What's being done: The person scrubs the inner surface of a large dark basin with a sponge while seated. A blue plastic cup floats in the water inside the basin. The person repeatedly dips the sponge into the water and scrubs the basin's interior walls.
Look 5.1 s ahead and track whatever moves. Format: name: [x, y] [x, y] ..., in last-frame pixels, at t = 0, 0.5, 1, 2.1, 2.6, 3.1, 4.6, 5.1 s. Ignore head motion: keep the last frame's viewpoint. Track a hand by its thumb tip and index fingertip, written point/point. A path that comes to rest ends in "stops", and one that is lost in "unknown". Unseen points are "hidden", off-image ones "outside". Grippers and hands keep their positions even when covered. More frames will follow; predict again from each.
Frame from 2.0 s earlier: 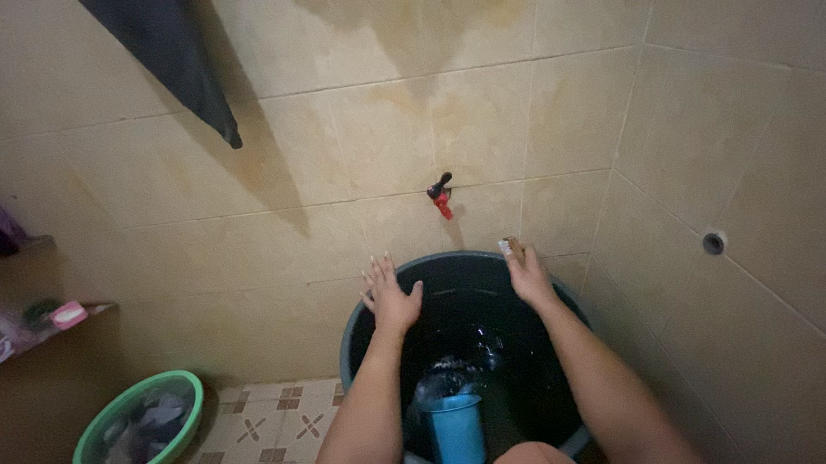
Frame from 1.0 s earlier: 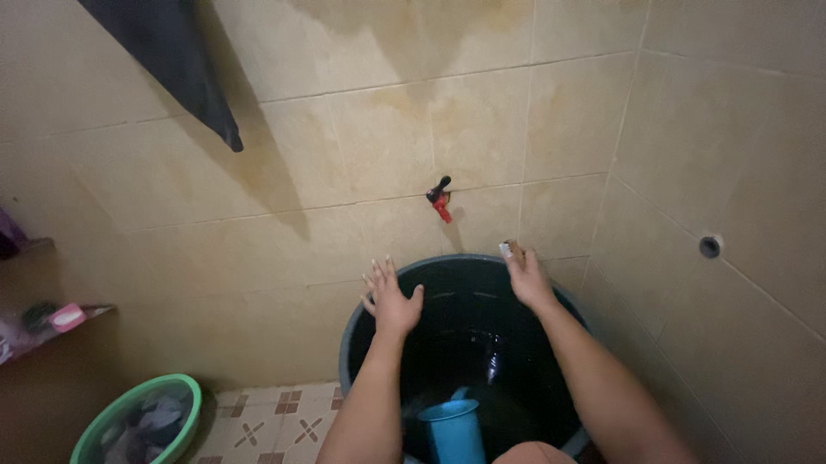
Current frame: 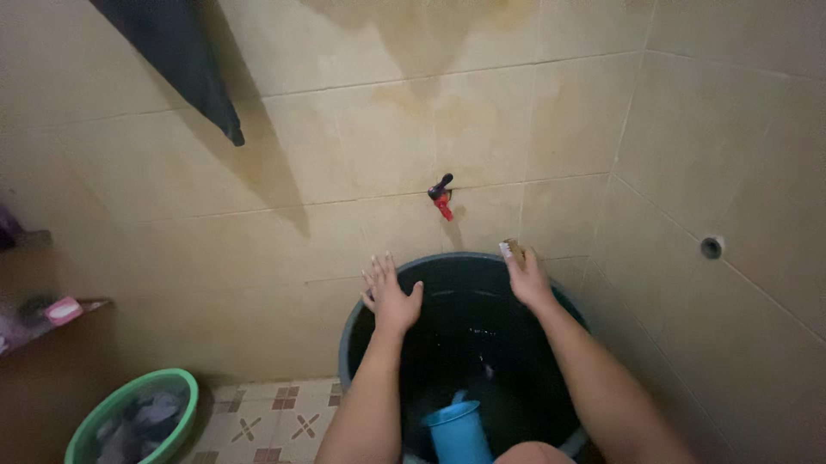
small brown scrub brush: [511, 249] [491, 263] [441, 257] [425, 261] [392, 282] [435, 270] [405, 284] [417, 266]
left hand: [421, 286]/[384, 251] [412, 287]/[385, 256] [387, 288]/[361, 269] [380, 294]/[359, 269] [379, 290]/[362, 269] [378, 291]/[360, 270] [383, 292]/[359, 267] [382, 298]/[359, 272]
right hand: [508, 253]/[518, 249] [488, 268]/[497, 258] [441, 267]/[450, 249] [417, 273]/[420, 260] [398, 297]/[399, 272] [421, 286]/[447, 265] [396, 300]/[414, 267] [406, 276]/[421, 276]

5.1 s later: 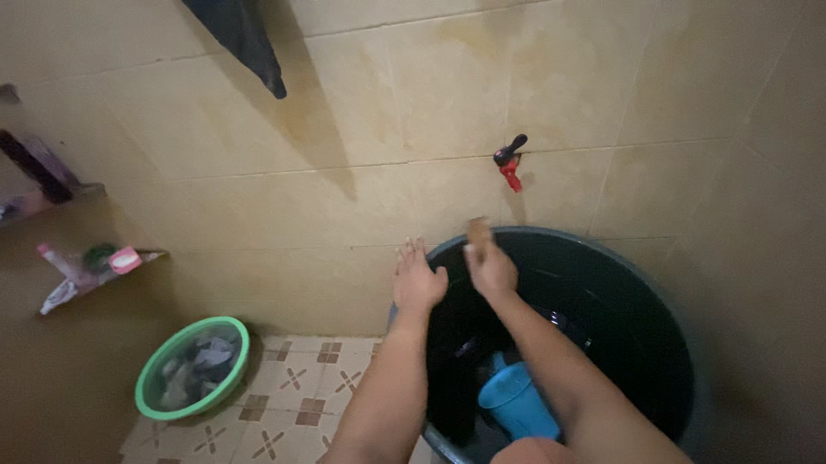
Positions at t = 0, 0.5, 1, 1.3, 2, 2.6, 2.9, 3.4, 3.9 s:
small brown scrub brush: [479, 235] [482, 228] [455, 246] [443, 245] [426, 253] [412, 273] [443, 246] [470, 244] [490, 247]
left hand: [439, 270]/[414, 239] [440, 270]/[418, 235] [445, 269]/[418, 236] [440, 272]/[421, 234] [417, 312]/[380, 281] [407, 286]/[385, 264] [412, 251]/[392, 239] [431, 237]/[411, 231] [435, 237]/[414, 233]
right hand: [466, 246]/[482, 246] [475, 240]/[482, 242] [451, 259]/[449, 235] [438, 252]/[439, 238] [417, 264]/[413, 257] [404, 282]/[399, 263] [434, 254]/[433, 248] [455, 254]/[461, 246] [471, 253]/[492, 231]

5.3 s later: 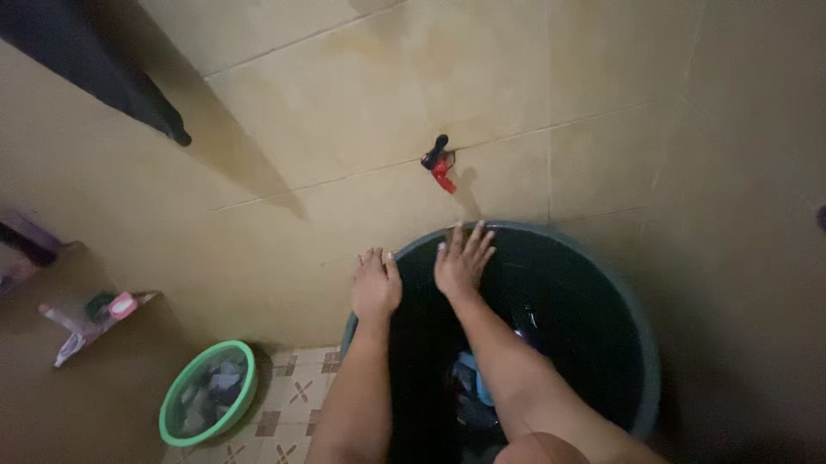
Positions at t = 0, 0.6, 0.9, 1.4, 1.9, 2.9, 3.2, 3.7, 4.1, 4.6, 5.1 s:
small brown scrub brush: [463, 242] [461, 240] [436, 250] [479, 242] [478, 246] [511, 236] [428, 254] [429, 251] [440, 249] [484, 241] [490, 234]
left hand: [389, 256]/[377, 249] [400, 257]/[388, 249] [407, 254]/[390, 245] [410, 258]/[399, 261] [414, 259]/[398, 257] [406, 264]/[396, 248] [405, 265]/[398, 253] [410, 263]/[392, 244] [415, 263]/[394, 238] [393, 250]/[376, 230] [368, 241]/[356, 235]
right hand: [434, 245]/[455, 221] [443, 250]/[450, 230] [427, 264]/[428, 236] [462, 255]/[466, 226] [462, 253]/[466, 229] [495, 231]/[504, 229] [420, 257]/[427, 228] [427, 249]/[441, 228] [436, 253]/[449, 224] [445, 240]/[459, 222] [454, 236]/[479, 217]

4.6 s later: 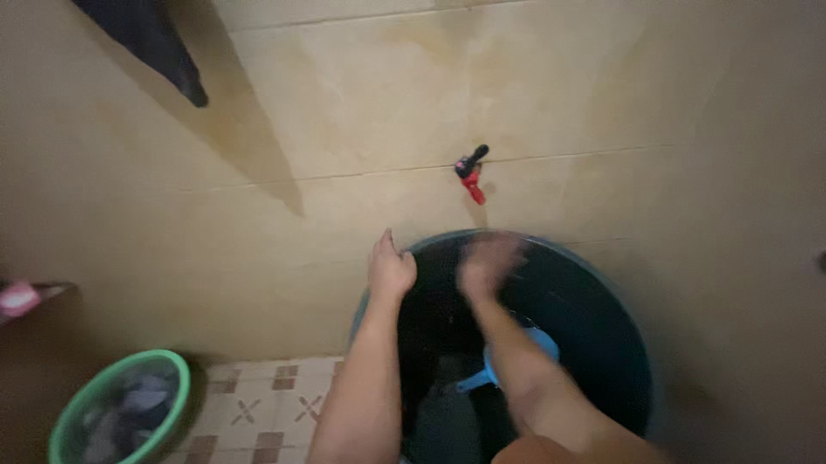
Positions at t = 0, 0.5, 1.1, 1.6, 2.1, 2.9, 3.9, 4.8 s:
small brown scrub brush: [490, 251] [494, 246] [396, 274] [426, 254] [466, 251] [433, 281] [469, 268] [453, 280]
left hand: [406, 251]/[386, 229] [379, 239]/[362, 231] [375, 231]/[364, 228] [400, 239]/[376, 220] [412, 242]/[397, 229] [419, 245]/[409, 240] [403, 290]/[396, 250] [405, 283]/[389, 251]
right hand: [452, 247]/[466, 231] [458, 244]/[485, 228] [390, 274]/[392, 243] [421, 258]/[426, 244] [454, 256]/[459, 242] [422, 287]/[426, 259] [444, 273]/[457, 254] [437, 285]/[453, 266]

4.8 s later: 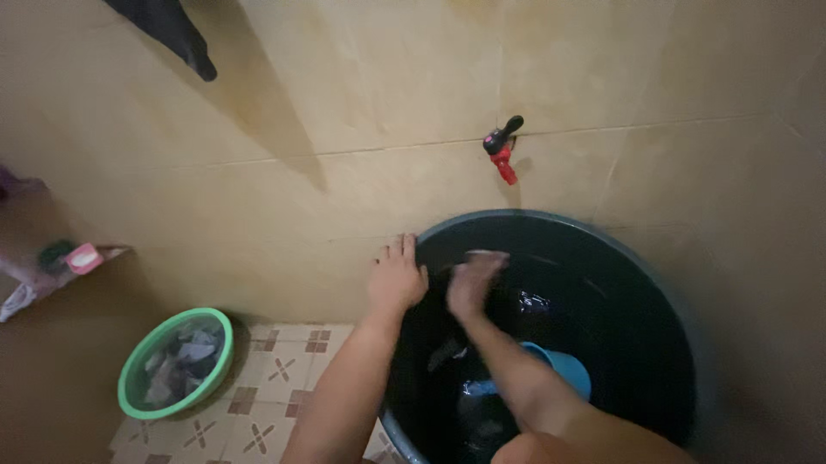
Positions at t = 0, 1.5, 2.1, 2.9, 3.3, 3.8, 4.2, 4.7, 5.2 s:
small brown scrub brush: [480, 263] [468, 241] [482, 238] [487, 263] [500, 252] [519, 232] [571, 231] [580, 233] [450, 256]
large dark basin: [538, 351] [545, 355] [544, 351] [540, 350] [548, 342] [537, 352] [525, 364] [547, 372] [538, 366]
left hand: [423, 270]/[407, 235] [430, 245]/[411, 237] [408, 235]/[399, 230] [405, 236]/[398, 224] [426, 264]/[412, 226] [429, 259]/[412, 229] [471, 245]/[452, 221] [449, 243]/[440, 244] [404, 273]/[397, 277]
right hand: [463, 268]/[480, 249] [458, 244]/[463, 227] [459, 242]/[482, 218] [464, 268]/[478, 251] [476, 255]/[501, 237] [495, 221]/[525, 205] [556, 233]/[581, 207] [555, 246]/[571, 211] [436, 266]/[454, 236]

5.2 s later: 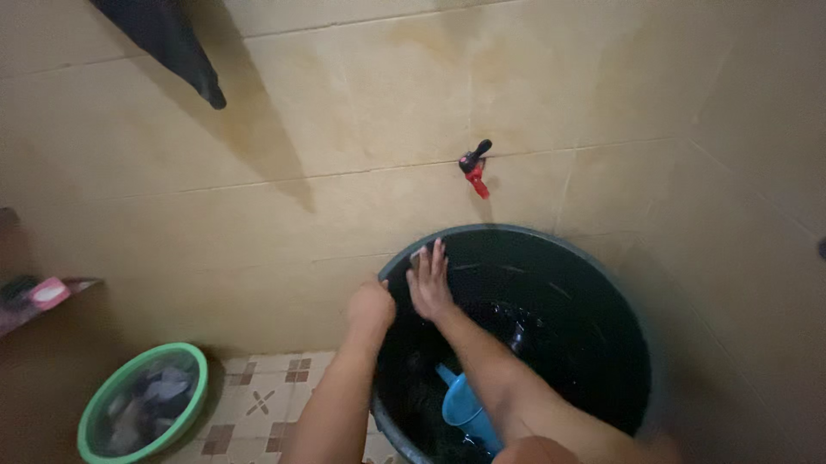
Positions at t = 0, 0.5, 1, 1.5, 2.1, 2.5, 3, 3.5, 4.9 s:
small brown scrub brush: [425, 264] [424, 255] [431, 254] [501, 254] [427, 279] [468, 274] [433, 255] [432, 261] [487, 241]
left hand: [384, 282]/[377, 287] [403, 277]/[386, 244] [407, 276]/[388, 245] [409, 282]/[388, 247] [412, 272]/[389, 243] [399, 270]/[388, 242] [405, 276]/[391, 244] [403, 277]/[391, 242] [408, 272]/[395, 244]
right hand: [412, 275]/[426, 246] [413, 268]/[416, 245] [417, 261]/[430, 239] [476, 251]/[500, 236] [423, 287]/[431, 265] [450, 281]/[461, 256] [423, 268]/[430, 244] [425, 270]/[427, 250] [467, 236]/[485, 219]

